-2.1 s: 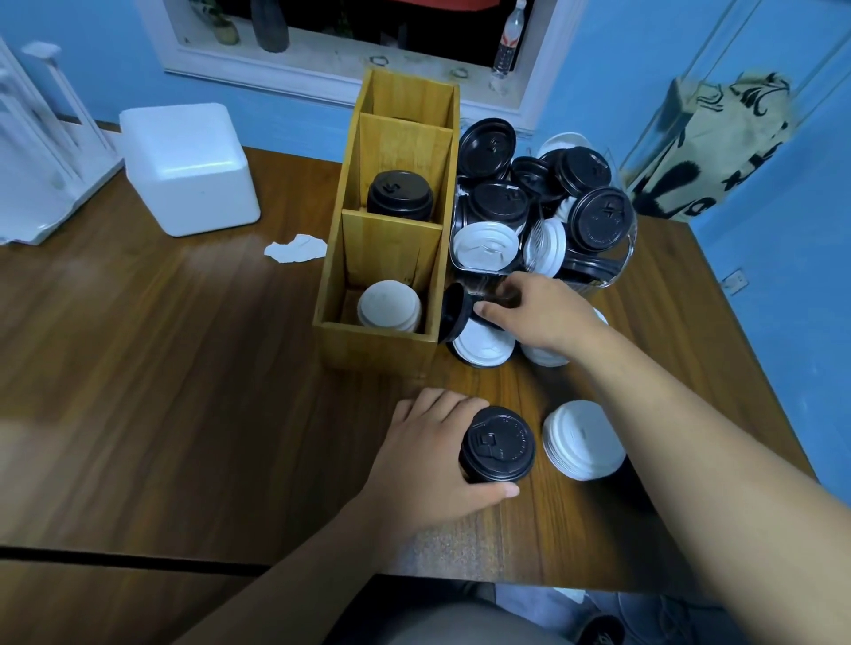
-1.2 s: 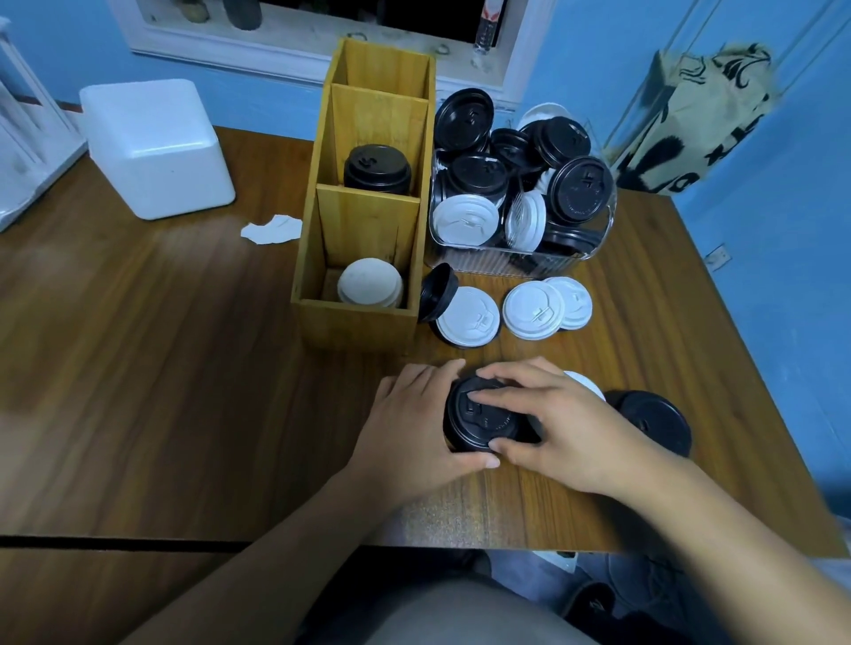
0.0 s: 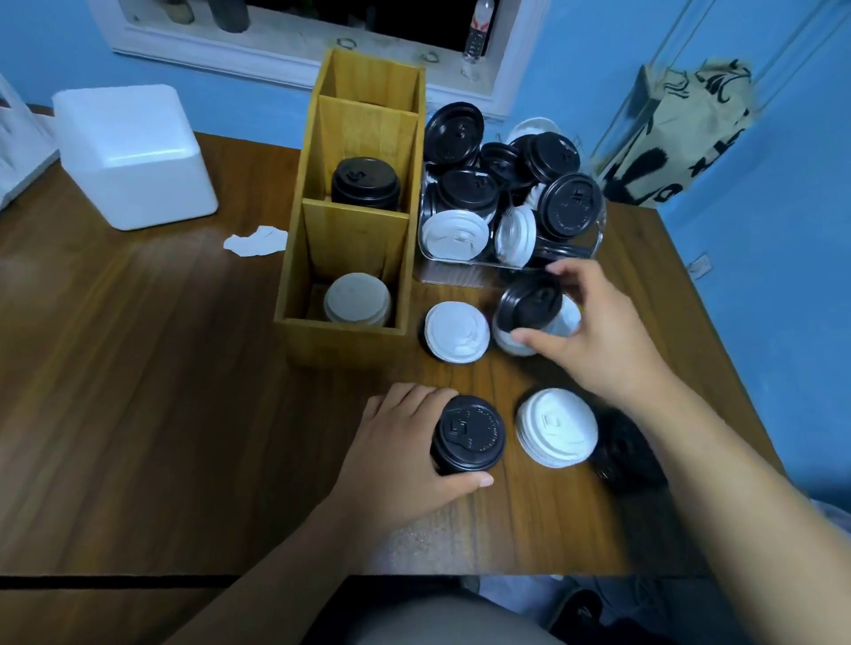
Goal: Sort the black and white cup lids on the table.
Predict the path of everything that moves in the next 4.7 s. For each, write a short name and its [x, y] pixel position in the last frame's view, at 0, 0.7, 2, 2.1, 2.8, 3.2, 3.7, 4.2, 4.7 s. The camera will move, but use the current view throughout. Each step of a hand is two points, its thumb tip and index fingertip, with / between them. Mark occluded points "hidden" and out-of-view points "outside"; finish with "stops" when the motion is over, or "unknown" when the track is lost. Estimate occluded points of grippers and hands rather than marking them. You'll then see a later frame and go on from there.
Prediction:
black cup lid: [531, 303] [622, 373] [475, 435] [473, 435] [481, 410] stops
white cup lid: [456, 331] [456, 331] [456, 331] [456, 331] [450, 332] [607, 341] [596, 375] [584, 380] [587, 403]
left hand: [494, 480]/[461, 395] [493, 482]/[458, 397] [487, 493]/[456, 405] [487, 493]/[454, 395] [493, 481]/[460, 395] [491, 480]/[457, 393] [483, 455]/[435, 369] [553, 524]/[547, 453] [580, 470]/[529, 374]
right hand: [514, 338]/[545, 273] [630, 372]/[646, 340] [463, 468]/[452, 386] [460, 468]/[451, 386] [449, 366]/[452, 307] [577, 356]/[615, 324] [621, 407]/[589, 352] [592, 407]/[574, 349] [593, 435]/[576, 360]

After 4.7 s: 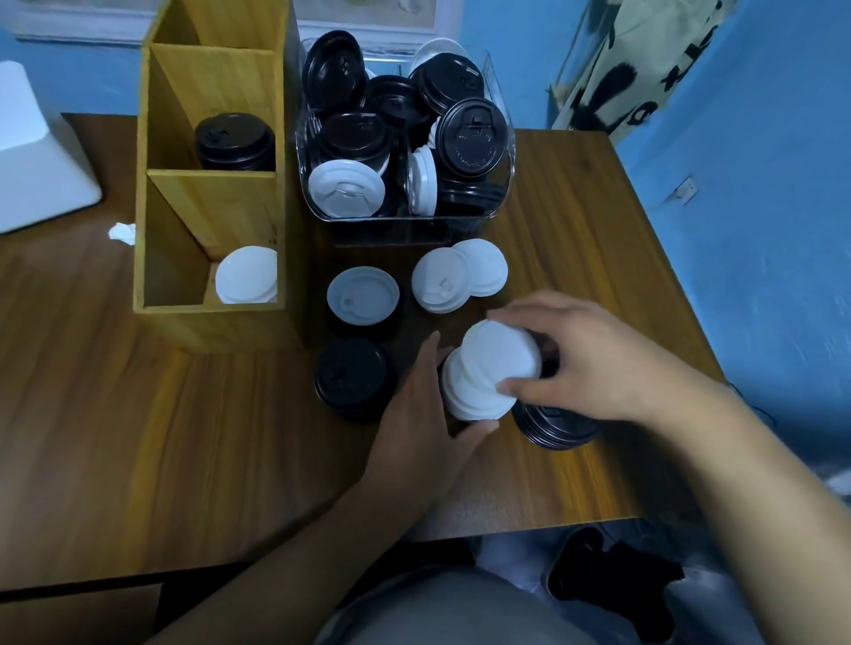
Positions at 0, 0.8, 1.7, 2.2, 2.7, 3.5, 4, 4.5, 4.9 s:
white cup lid: [500, 355] [482, 379] [482, 379] [482, 379] hidden hidden hidden hidden hidden
white cup lid: [441, 279] [441, 280] [549, 328] [543, 312] [482, 379] stops
white cup lid: [483, 266] [483, 266] [483, 266] [483, 266] [483, 266] [473, 266] [490, 263] [556, 311] [549, 318]
left hand: [498, 426]/[440, 332] [498, 424]/[447, 342] [498, 425]/[446, 341] [500, 425]/[447, 340] [498, 427]/[441, 336] [500, 424]/[455, 349] stops
right hand: [500, 389]/[485, 311] [452, 315]/[439, 261] [523, 323]/[568, 299] [534, 340]/[540, 282] [471, 413]/[458, 334] [476, 290]/[478, 257] [486, 280]/[494, 225] [539, 308]/[570, 272] [537, 332]/[558, 279]

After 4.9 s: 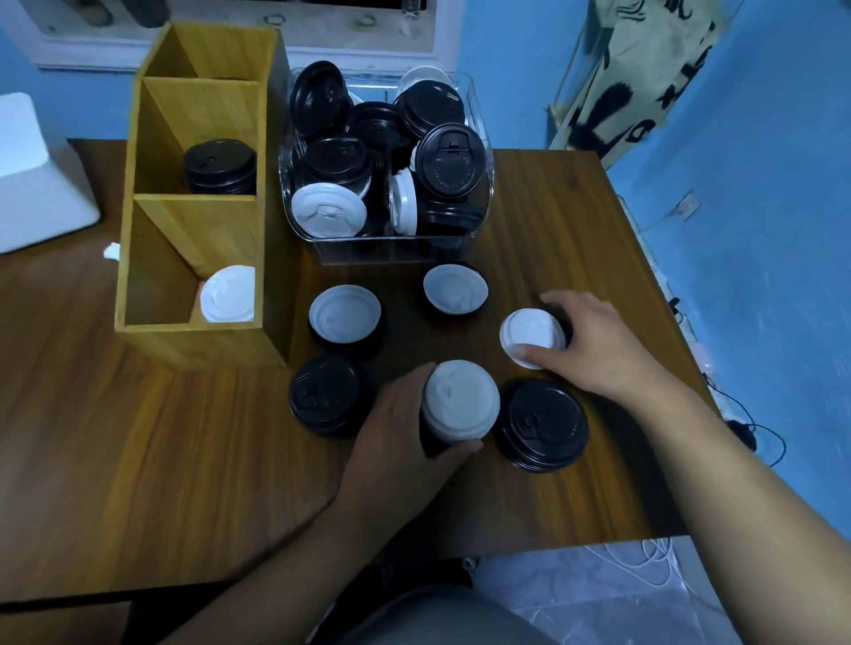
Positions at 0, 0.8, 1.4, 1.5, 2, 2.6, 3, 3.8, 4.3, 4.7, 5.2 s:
white cup lid: [532, 336] [459, 402] stops
white cup lid: [455, 287] [455, 287] [447, 287] [444, 286] [475, 307] [523, 339] stops
black cup lid: [453, 317] [453, 317] [436, 315] [435, 315] [535, 320] [530, 312] [533, 277] [551, 281] [556, 413] [541, 417] [527, 433]
right hand: [517, 351]/[540, 297] [466, 423]/[428, 355] [445, 324]/[447, 306] [451, 316]/[452, 312] [578, 327]/[563, 329] [516, 344]/[509, 282] [503, 262]/[556, 257] [544, 307]/[546, 253] [549, 456]/[532, 365] [527, 464]/[511, 372] [550, 365]/[496, 319]

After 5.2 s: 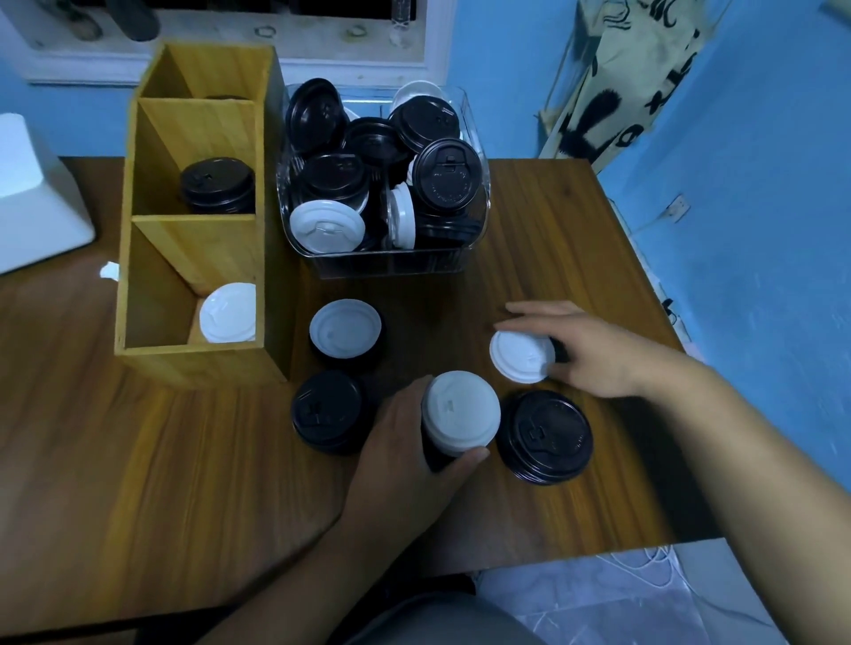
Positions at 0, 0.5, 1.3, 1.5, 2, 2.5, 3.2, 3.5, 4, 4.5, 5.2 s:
white cup lid: [521, 354] [526, 351] [456, 407] stops
white cup lid: [346, 328] [346, 328] [346, 328] [346, 328] [336, 329] [370, 334] [414, 340] stops
black cup lid: [347, 362] [347, 362] [347, 362] [347, 362] [334, 363] [404, 338] [456, 312] [475, 333] [495, 322] [510, 447] [393, 488]
left hand: [483, 452]/[440, 381] [483, 454]/[431, 377] [479, 457]/[421, 367] [479, 457]/[424, 372] [367, 485]/[351, 447] [348, 444]/[289, 366] [355, 445]/[295, 363] [357, 446]/[297, 363] [360, 451]/[302, 368] stops
right hand: [551, 375]/[496, 330] [523, 381]/[512, 322] [441, 440]/[431, 358] [438, 445]/[427, 365] [355, 367]/[338, 333] [434, 302]/[423, 317] [446, 307]/[471, 278] [476, 308]/[503, 288] [495, 346]/[515, 287] [514, 457]/[528, 373] [518, 405]/[517, 336]

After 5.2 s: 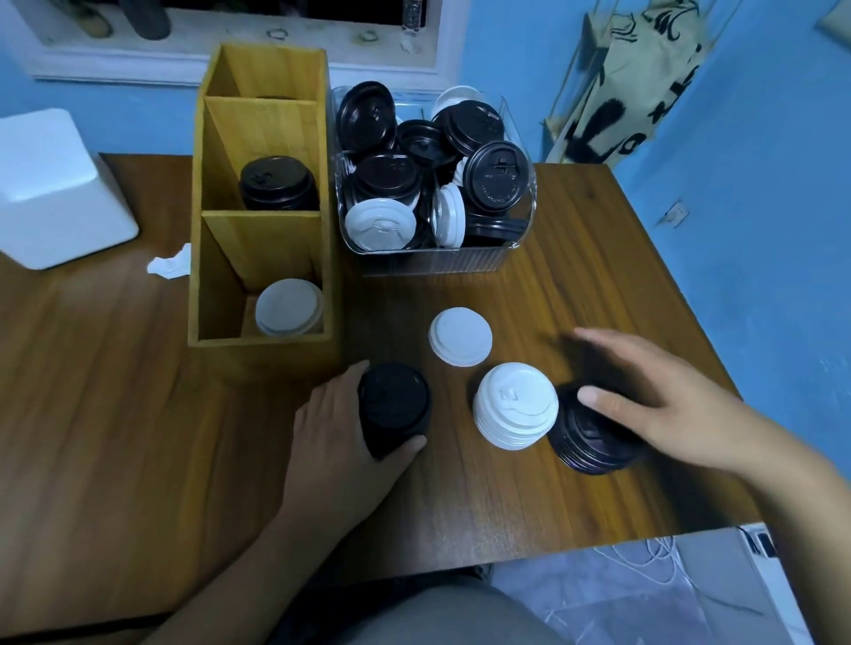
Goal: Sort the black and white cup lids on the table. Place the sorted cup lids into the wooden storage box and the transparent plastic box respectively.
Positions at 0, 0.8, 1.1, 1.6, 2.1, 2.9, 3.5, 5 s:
white cup lid: [460, 336] [519, 362] [515, 401] [485, 400] [457, 403] stops
black cup lid: [496, 177] [496, 177] [496, 177] [496, 177] [496, 177] [493, 177] [451, 328] [411, 396]
left hand: [417, 439]/[363, 365] [420, 439]/[361, 361] [422, 439]/[364, 360] [423, 439]/[365, 362] [425, 438]/[367, 363] [432, 427]/[365, 349] [428, 431]/[374, 359] [429, 448]/[385, 374]
right hand: [585, 394]/[573, 330] [532, 395]/[496, 327] [528, 431]/[490, 362] [491, 429]/[462, 369] [569, 462]/[570, 377] [474, 204]/[513, 132] [447, 378]/[432, 289] [432, 428]/[384, 362]

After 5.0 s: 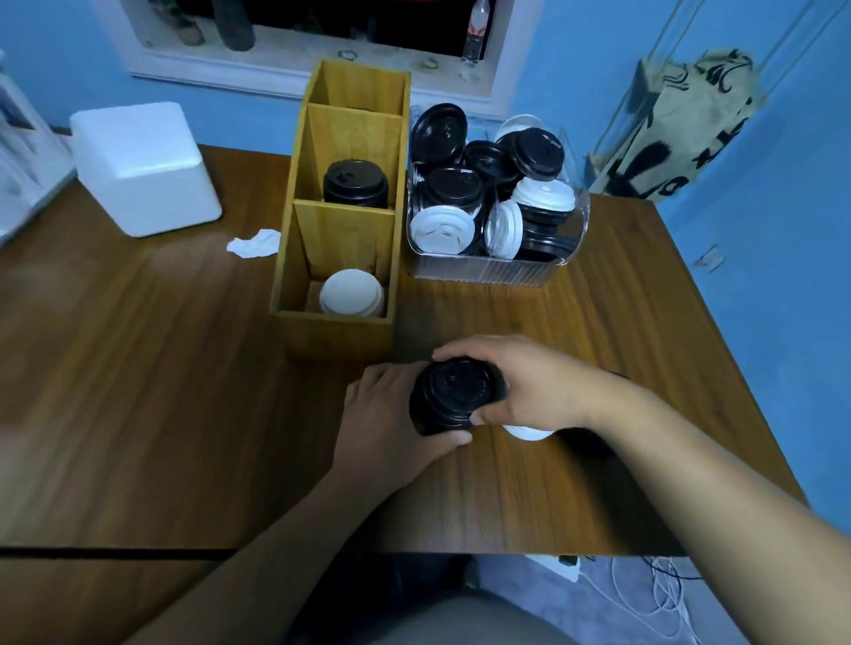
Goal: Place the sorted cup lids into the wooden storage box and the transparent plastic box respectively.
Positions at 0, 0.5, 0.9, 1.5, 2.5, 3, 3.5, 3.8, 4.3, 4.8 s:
white cup lid: [441, 230] [441, 230] [441, 230] [471, 240] [498, 334] [497, 335] [550, 404] [541, 402] [521, 396] [524, 383]
left hand: [468, 438]/[433, 365] [469, 438]/[419, 350] [466, 429]/[427, 355] stops
right hand: [475, 418]/[437, 352] [438, 425]/[417, 366] [461, 298]/[459, 265] [478, 236]/[481, 215] [522, 349]/[467, 326] [491, 358]/[484, 309] [570, 432]/[515, 381] [550, 437]/[507, 374] [500, 413]/[494, 351] [468, 250]/[459, 190]

